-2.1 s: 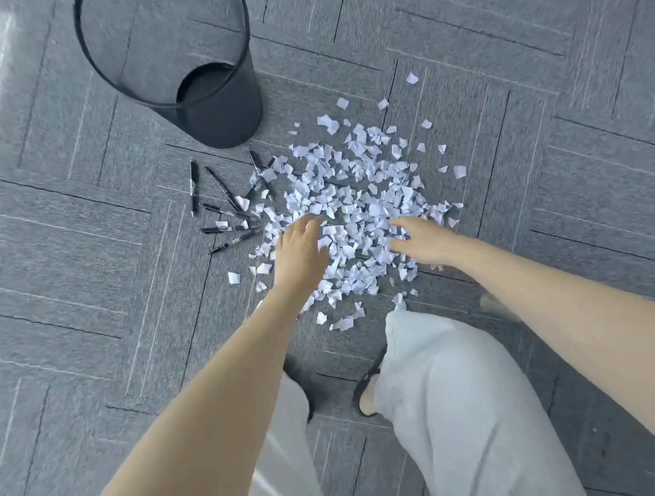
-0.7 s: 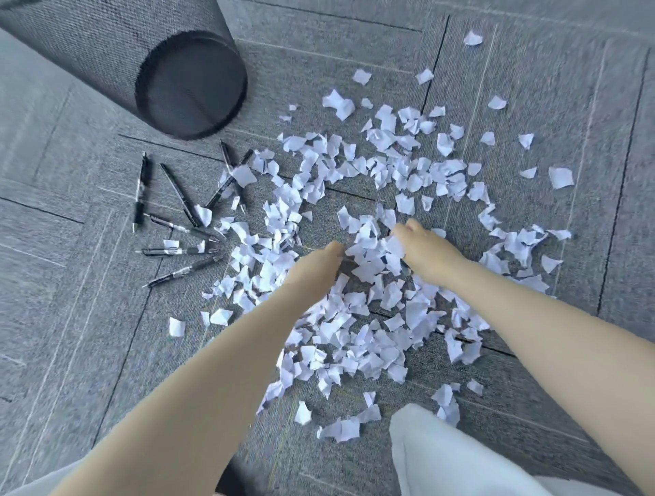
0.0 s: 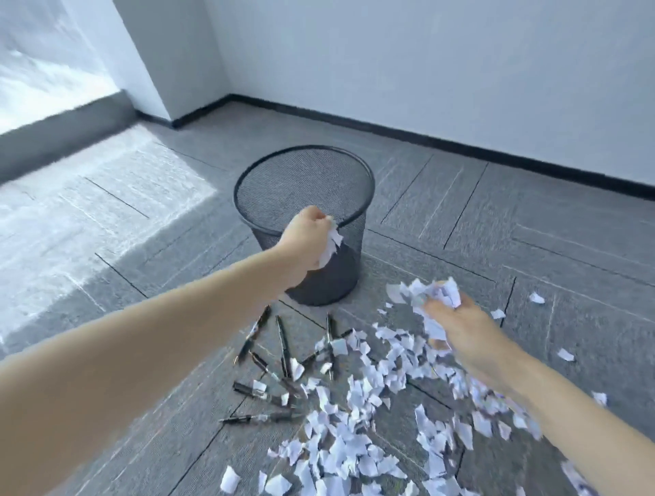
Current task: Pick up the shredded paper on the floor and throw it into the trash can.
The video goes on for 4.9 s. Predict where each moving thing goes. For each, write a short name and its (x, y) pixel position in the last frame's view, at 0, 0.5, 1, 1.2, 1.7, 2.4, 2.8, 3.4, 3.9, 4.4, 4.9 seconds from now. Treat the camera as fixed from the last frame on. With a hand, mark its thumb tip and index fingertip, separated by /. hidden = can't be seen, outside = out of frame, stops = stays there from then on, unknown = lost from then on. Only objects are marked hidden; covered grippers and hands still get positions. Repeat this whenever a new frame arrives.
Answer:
handful of white paper scraps: (331, 243) (315, 260) (301, 274) (301, 274) (301, 274) hidden hidden hidden hidden hidden hidden
handful of white paper scraps: (430, 301) (375, 177) (319, 259) (319, 259) (319, 259) hidden hidden hidden hidden hidden hidden
handful of white paper scraps: hidden hidden hidden hidden hidden hidden hidden (349, 442) (336, 483) (363, 480) (341, 320)
handful of white paper scraps: hidden hidden hidden hidden hidden hidden hidden (455, 468) outside outside (402, 338)
right hand: (419, 296)/(416, 309) (346, 170)/(348, 171) (331, 148)/(328, 176) (333, 179)/(319, 177) (386, 389)/(383, 387) (388, 427)/(382, 422) (359, 418)/(365, 384) (440, 408)/(450, 390) outside/(387, 477) outside (386, 333)/(401, 349)

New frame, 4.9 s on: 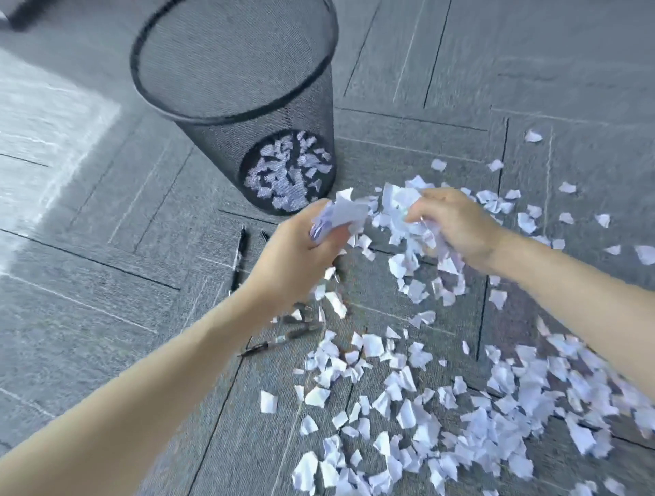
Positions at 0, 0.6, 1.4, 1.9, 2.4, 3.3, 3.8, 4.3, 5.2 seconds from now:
handful of white paper scraps: (339, 216) outside (267, 168) (267, 168) hidden hidden hidden hidden hidden
handful of white paper scraps: (411, 217) (357, 18) (280, 155) (280, 155) hidden hidden hidden hidden hidden
left hand: (350, 222)/(354, 230) outside/(234, 4) (230, 55)/(248, 50) (280, 232)/(265, 210) (269, 226)/(277, 222) (352, 246)/(347, 235) (383, 284)/(380, 267) (360, 337)/(370, 323) (262, 309)/(260, 305)
right hand: (402, 213)/(429, 225) outside outside (426, 281)/(415, 278) (416, 320)/(405, 317) (391, 346)/(404, 305) (393, 351)/(403, 306) (401, 324)/(398, 311) (383, 350)/(380, 307)

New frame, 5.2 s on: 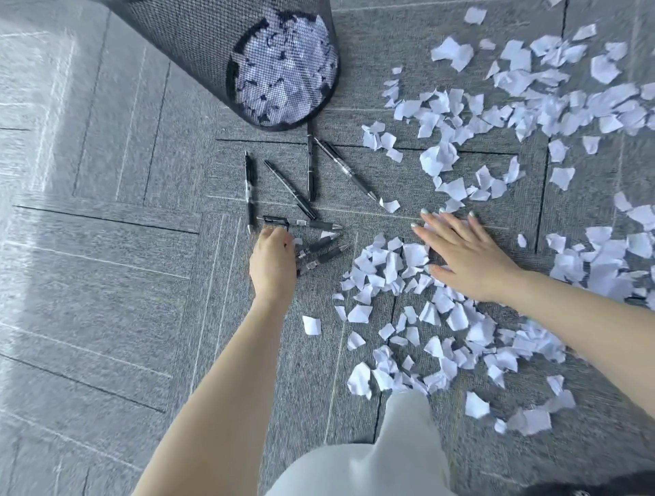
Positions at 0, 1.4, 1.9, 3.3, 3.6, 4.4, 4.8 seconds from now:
handful of white paper scraps: hidden hidden hidden (359, 303) (361, 321) (432, 325) (419, 258)
handful of white paper scraps: hidden (384, 264) (390, 265) (396, 271) (433, 260) (461, 306) (468, 237)
left hand: (288, 241)/(286, 237) (317, 231)/(318, 238) (315, 233)/(319, 240) (351, 307)/(354, 287) (386, 329)/(353, 289) (442, 344)/(428, 296) (418, 255)/(415, 260)
right hand: (426, 263)/(417, 217) (388, 270)/(371, 246) (383, 298)/(359, 272) (370, 278)/(353, 251) (420, 258)/(412, 232) (465, 325)/(451, 298) (461, 236)/(461, 214)

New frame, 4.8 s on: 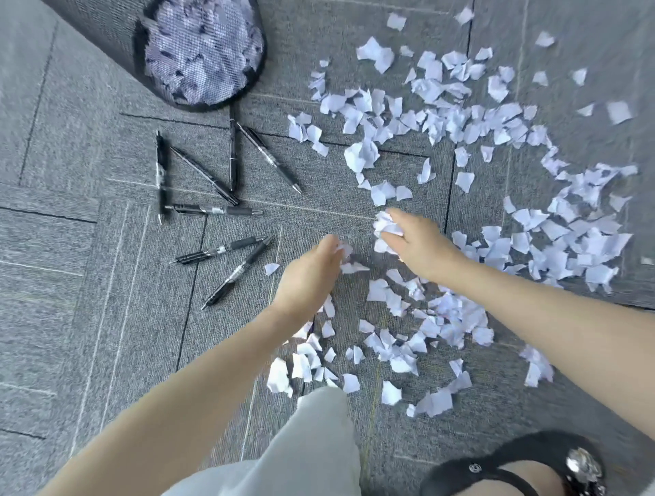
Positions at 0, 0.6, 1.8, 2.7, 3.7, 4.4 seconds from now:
handful of white paper scraps: (343, 252) outside outside hidden hidden hidden
handful of white paper scraps: (387, 231) outside outside hidden hidden hidden
handful of white paper scraps: hidden hidden (359, 141) (355, 135) (406, 175) outside
handful of white paper scraps: hidden hidden (499, 256) (512, 250) (463, 185) hidden
left hand: (339, 247)/(337, 252) outside (298, 31)/(304, 42) (398, 125)/(383, 88) (404, 162)/(398, 172) outside
right hand: (379, 229)/(380, 209) outside (411, 103)/(407, 93) (479, 250)/(502, 215) (450, 166)/(450, 187) unknown

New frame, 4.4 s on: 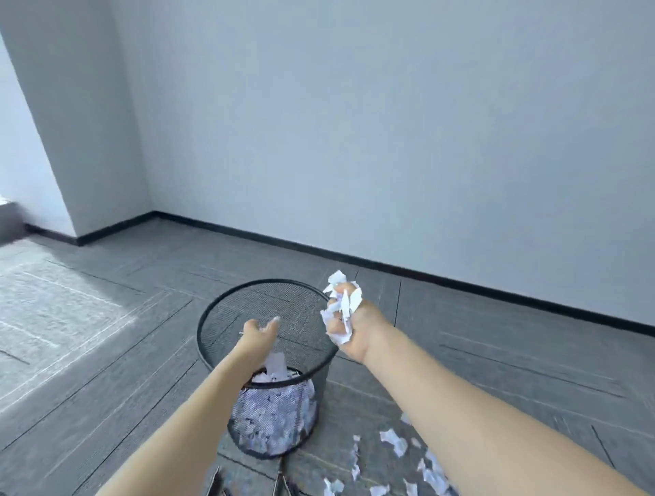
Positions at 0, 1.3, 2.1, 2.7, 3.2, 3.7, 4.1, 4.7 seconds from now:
handful of white paper scraps: (273, 366) (289, 409) hidden hidden hidden hidden hidden hidden
handful of white paper scraps: (341, 306) (301, 403) hidden hidden hidden hidden hidden hidden
left hand: (279, 317)/(257, 323) outside outside outside outside outside (423, 421)/(425, 406) (383, 446)/(376, 435)
right hand: (331, 290)/(343, 299) (521, 494)/(507, 494) (486, 416)/(476, 400) (456, 423)/(449, 417) (473, 476)/(469, 467) (483, 495)/(481, 478) stops

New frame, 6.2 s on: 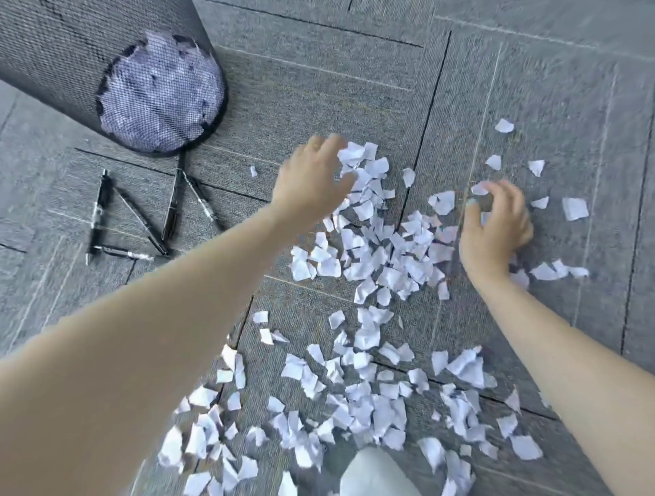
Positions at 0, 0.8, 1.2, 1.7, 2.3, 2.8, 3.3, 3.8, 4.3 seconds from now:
handful of white paper scraps: (353, 184) (359, 273) (348, 276) (314, 267) outside outside (142, 91) stops
handful of white paper scraps: (420, 243) (442, 238) (421, 233) (379, 276) (244, 30) outside (155, 77) stops
left hand: (353, 166)/(342, 135) (375, 300)/(390, 241) (366, 277)/(367, 258) (315, 268)/(323, 265) outside outside outside (252, 190)/(246, 166) (249, 170)/(251, 169)
right hand: (474, 202)/(479, 186) (456, 232)/(470, 209) (404, 230)/(426, 185) (364, 286)/(373, 281) outside outside outside (396, 244)/(425, 201) (391, 242)/(421, 201)

